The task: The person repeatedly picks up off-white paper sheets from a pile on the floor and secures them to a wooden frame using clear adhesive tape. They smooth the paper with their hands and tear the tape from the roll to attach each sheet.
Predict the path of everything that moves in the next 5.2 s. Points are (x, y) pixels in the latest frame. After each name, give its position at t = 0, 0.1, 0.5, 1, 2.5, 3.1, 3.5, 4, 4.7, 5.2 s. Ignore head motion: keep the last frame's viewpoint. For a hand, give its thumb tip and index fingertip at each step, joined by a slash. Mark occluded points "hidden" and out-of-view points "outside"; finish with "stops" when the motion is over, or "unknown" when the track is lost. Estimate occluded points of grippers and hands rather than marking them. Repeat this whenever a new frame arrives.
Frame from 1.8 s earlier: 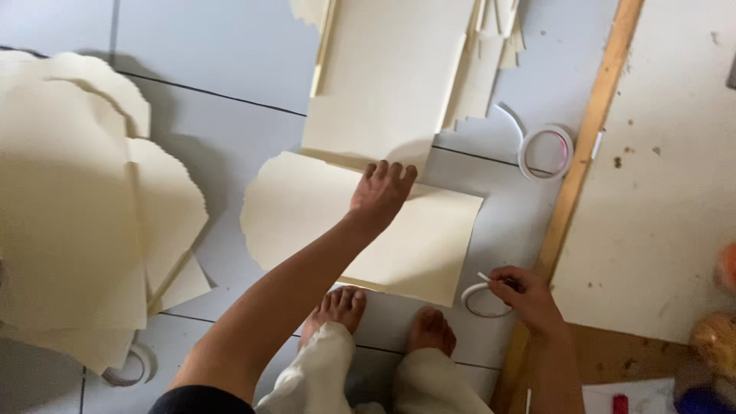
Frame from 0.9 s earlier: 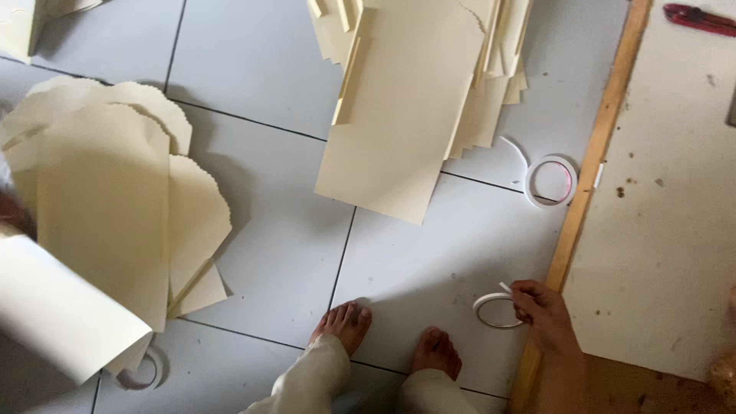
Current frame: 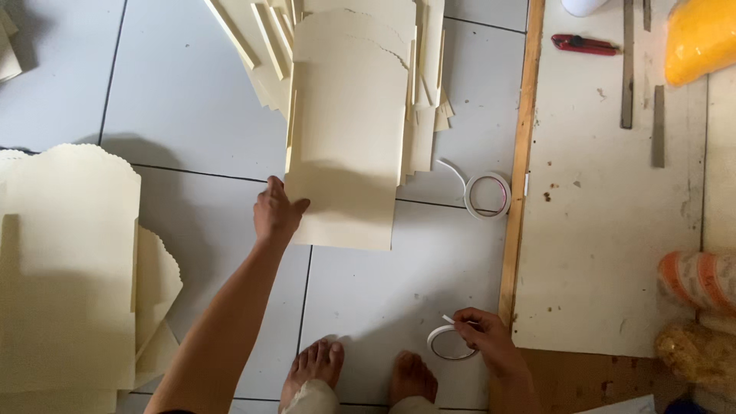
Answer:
thin white tape roll: (452, 342) (454, 345) (446, 340) (446, 346) (391, 299) (387, 300) (385, 300) (383, 301) (440, 311) (442, 308)
off-white scalloped paper sheet: (347, 132) (348, 137) (361, 209) (378, 242) (340, 211) (334, 208) (334, 207) (333, 208) (347, 216) (356, 217)
left hand: (304, 204)/(282, 196) (304, 210)/(287, 211) (306, 263)/(301, 259) (351, 334)/(368, 324) (350, 276)/(341, 269) (353, 271)/(355, 271) (356, 276)/(355, 272) (362, 278)/(353, 273) (365, 278)/(359, 267) (363, 276)/(359, 268)
right hand: (455, 324)/(453, 325) (455, 327)/(454, 328) (450, 323)/(448, 321) (450, 326)/(448, 326) (378, 277)/(376, 274) (376, 275)/(375, 274) (372, 275)/(375, 274) (372, 276)/(374, 277) (426, 285)/(427, 285) (424, 283)/(427, 284)

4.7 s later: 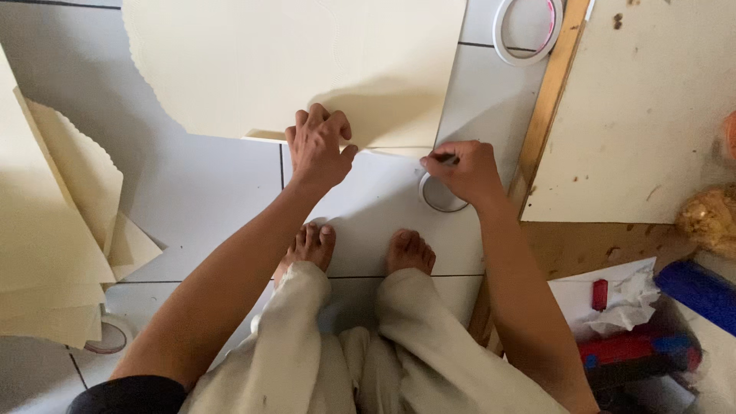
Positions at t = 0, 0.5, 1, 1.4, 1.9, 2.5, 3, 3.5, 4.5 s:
thin white tape roll: (444, 189) (447, 185) (446, 184) (448, 184) (449, 182) (451, 183) (464, 184) (458, 184) (460, 211)
off-white scalloped paper sheet: (297, 63) (296, 66) (296, 65) (296, 66) (294, 69) (289, 70) (289, 72) (288, 73) (312, 124)
left hand: (352, 152)/(343, 139) (350, 150)/(343, 141) (350, 149)/(343, 140) (352, 150)/(344, 140) (382, 150)/(373, 149) (413, 150)/(408, 147) (422, 155)/(411, 145) (425, 156)/(411, 145) (314, 212)/(319, 206)
right hand: (429, 159)/(430, 158) (426, 156)/(430, 157) (426, 156)/(431, 157) (425, 156)/(433, 158) (426, 155)/(434, 158) (438, 156)/(448, 156) (447, 158)/(452, 159) (437, 165)/(442, 165) (462, 195)/(463, 190)

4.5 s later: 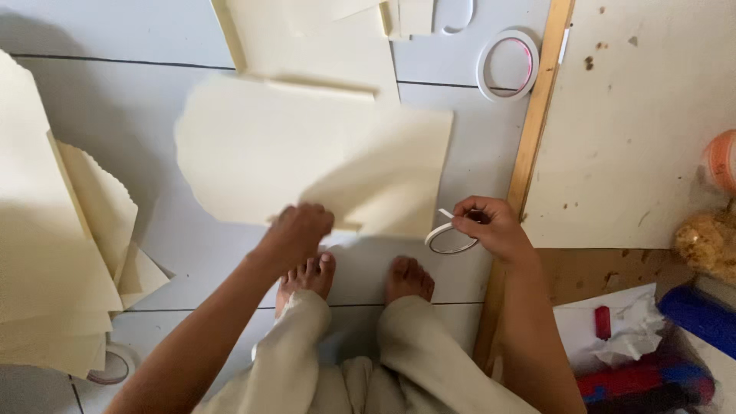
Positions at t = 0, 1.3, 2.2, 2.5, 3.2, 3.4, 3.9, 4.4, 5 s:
thin white tape roll: (452, 238) (404, 160) (407, 162) (407, 162) (405, 161) (430, 158) (455, 174) stops
off-white scalloped paper sheet: (313, 159) (306, 167) stops
left hand: (314, 241)/(319, 236) (376, 140)/(372, 117) (365, 145)/(370, 130) (366, 146)/(372, 130) (366, 147)/(376, 134) (366, 146)/(376, 132) (367, 147)/(377, 134) (366, 146)/(375, 135) (370, 153)/(379, 136)
right hand: (453, 223)/(455, 219) (389, 134)/(389, 137) (386, 130)/(392, 134) (385, 129)/(391, 132) (390, 129)/(390, 133) (419, 128)/(422, 130) (438, 139)/(444, 140) (437, 137)/(443, 140) (435, 133)/(443, 139)

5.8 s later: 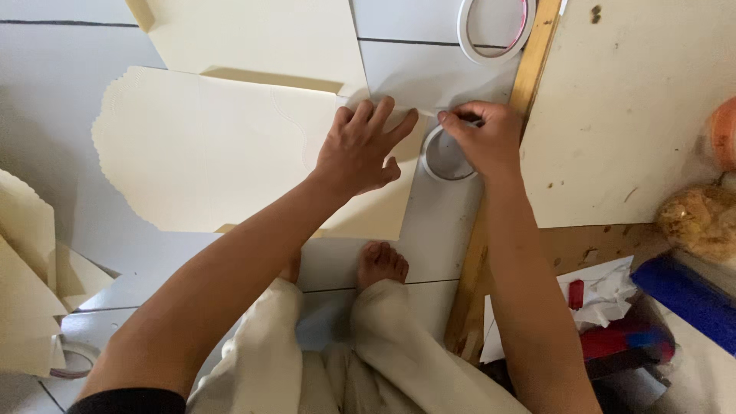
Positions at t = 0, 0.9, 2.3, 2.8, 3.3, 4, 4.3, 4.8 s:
thin white tape roll: (450, 153) (453, 153) (438, 220) (446, 225) (437, 227) (429, 235) (435, 233) (374, 242)
off-white scalloped paper sheet: (259, 153) (261, 156) (199, 246) outside outside outside stops
off-white scalloped paper sheet: (253, 36) (253, 36) (253, 36) (253, 36) (253, 36) (310, 50) (321, 75) (288, 92)
left hand: (388, 165)/(412, 115) (388, 164)/(422, 114) (274, 127)/(287, 117) (296, 243)/(283, 234) (295, 246)/(285, 238) (248, 123)/(237, 120) (303, 205)/(309, 166) (299, 204)/(297, 165)
right hand: (442, 117)/(447, 118) (440, 113)/(450, 114) (436, 198)/(440, 196) (451, 201)/(452, 201) (441, 204)/(445, 203) (431, 213)/(432, 212) (437, 210)/(437, 210) (358, 219)/(362, 218)

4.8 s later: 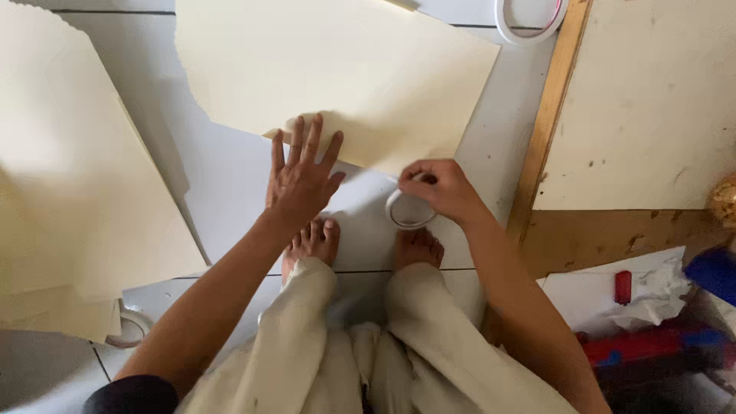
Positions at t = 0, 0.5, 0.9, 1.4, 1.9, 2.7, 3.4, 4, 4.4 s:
thin white tape roll: (412, 208) (393, 198) (390, 197) (386, 199) (384, 201) (380, 201) (453, 214) stops
off-white scalloped paper sheet: (333, 75) (332, 76) (336, 79) (337, 81) (337, 84) (337, 85) (337, 94) stops
left hand: (340, 176)/(340, 137) (355, 158)/(345, 132) (356, 157)/(359, 137) (358, 157)/(357, 142) (359, 155)/(356, 141) (366, 162)/(356, 145) stops
right hand: (397, 185)/(401, 185) (382, 174)/(382, 174) (377, 168)/(378, 167) (375, 169)/(378, 171) (380, 170)/(378, 176) (380, 171)/(374, 178) (433, 187)/(434, 189) (432, 186)/(437, 192) (435, 188)/(439, 195)

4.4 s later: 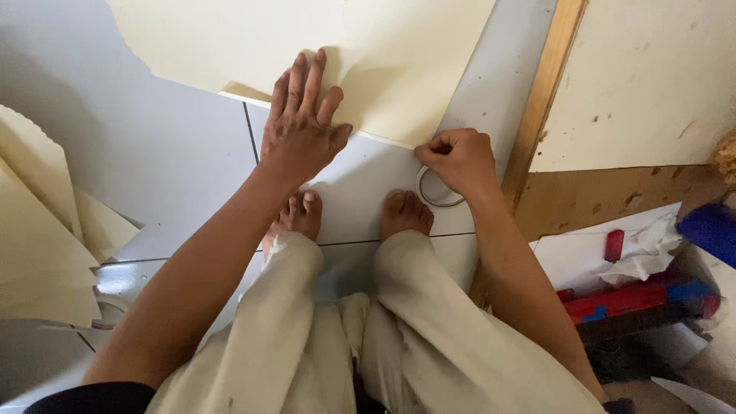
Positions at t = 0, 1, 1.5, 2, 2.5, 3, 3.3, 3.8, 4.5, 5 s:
thin white tape roll: (443, 184) (445, 183) (445, 183) (445, 180) (430, 168) (429, 167) (426, 171) (446, 154) (403, 74) (400, 60)
off-white scalloped paper sheet: (305, 46) (303, 50) (310, 59) (273, 65) (233, 71) (230, 69) (232, 68) (223, 46) (246, 62) (243, 59)
left hand: (346, 124)/(332, 101) (341, 124)/(334, 102) (367, 123)/(386, 117) (390, 131)/(406, 112) (372, 135)/(373, 104) (385, 132)/(375, 99) (387, 134)/(375, 97) (360, 135)/(321, 58) (346, 102)/(338, 2) (349, 98)/(343, 2)
right hand: (422, 152)/(427, 160) (425, 157)/(436, 169) (422, 154)/(431, 167) (418, 150)/(458, 160) (413, 137)/(415, 135) (415, 139)/(417, 146) (403, 146)/(415, 152) (429, 152)/(429, 155) (374, 25)/(373, 31) (372, 10)/(371, 24)

